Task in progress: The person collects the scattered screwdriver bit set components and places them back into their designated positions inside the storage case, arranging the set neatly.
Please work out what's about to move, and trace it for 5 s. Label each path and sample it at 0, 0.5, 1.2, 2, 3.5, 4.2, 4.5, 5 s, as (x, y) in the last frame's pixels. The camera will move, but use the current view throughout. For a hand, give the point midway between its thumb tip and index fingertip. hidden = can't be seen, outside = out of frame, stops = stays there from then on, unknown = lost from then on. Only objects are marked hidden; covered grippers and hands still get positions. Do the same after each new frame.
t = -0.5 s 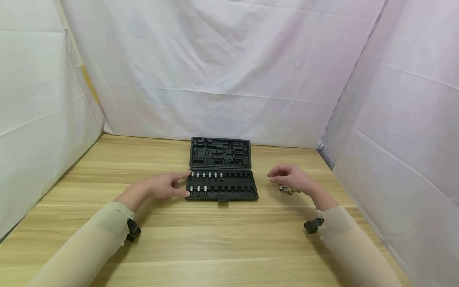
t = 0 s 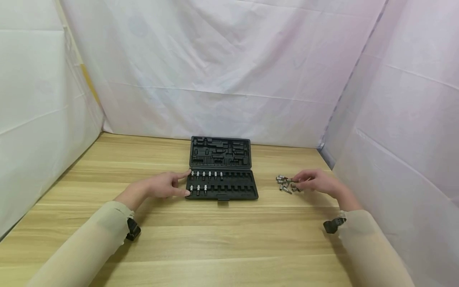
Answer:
silver bit socket with silver tip: (301, 190) (301, 189) (301, 190) (277, 173) (238, 170) (231, 171) (229, 171) (227, 174)
right hand: (297, 184) (303, 191) (304, 193) (278, 174) (238, 170) (231, 171) (228, 172) (227, 173)

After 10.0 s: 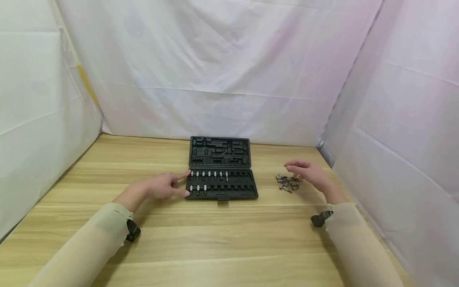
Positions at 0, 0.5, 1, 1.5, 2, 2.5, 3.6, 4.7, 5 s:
silver bit socket with dark tip: (300, 179) (300, 179) (300, 180) (300, 181) (302, 181) (305, 180) (271, 173) (255, 165) (249, 165)
right hand: (288, 167) (304, 176) (304, 180) (306, 182) (307, 182) (310, 183) (271, 175) (255, 164) (248, 164)

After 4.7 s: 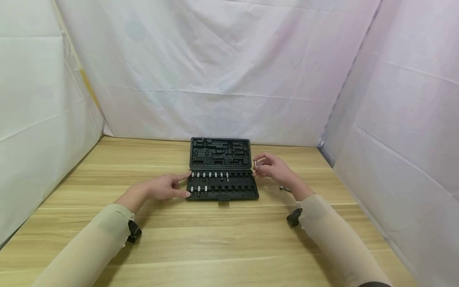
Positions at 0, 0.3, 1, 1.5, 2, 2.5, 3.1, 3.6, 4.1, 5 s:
silver bit socket with dark tip: (255, 165) (249, 166) (239, 169) (236, 172) (233, 174) stops
right hand: (255, 164) (249, 165) (238, 169) (236, 172) (233, 175) (233, 175) (233, 176) (232, 175) (231, 167) (229, 169)

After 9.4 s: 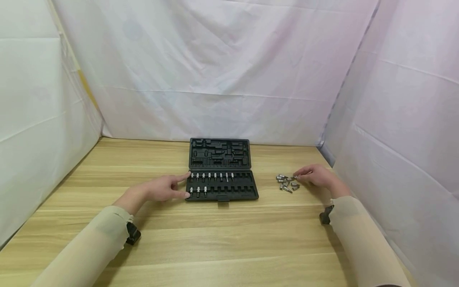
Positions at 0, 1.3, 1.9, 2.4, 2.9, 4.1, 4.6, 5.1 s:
silver bit socket with dark tip: (295, 177) (288, 166) (274, 165) (266, 165) (260, 164) (238, 173) stops
right hand: (298, 177) (290, 166) (274, 163) (267, 164) (260, 165) (238, 172) stops

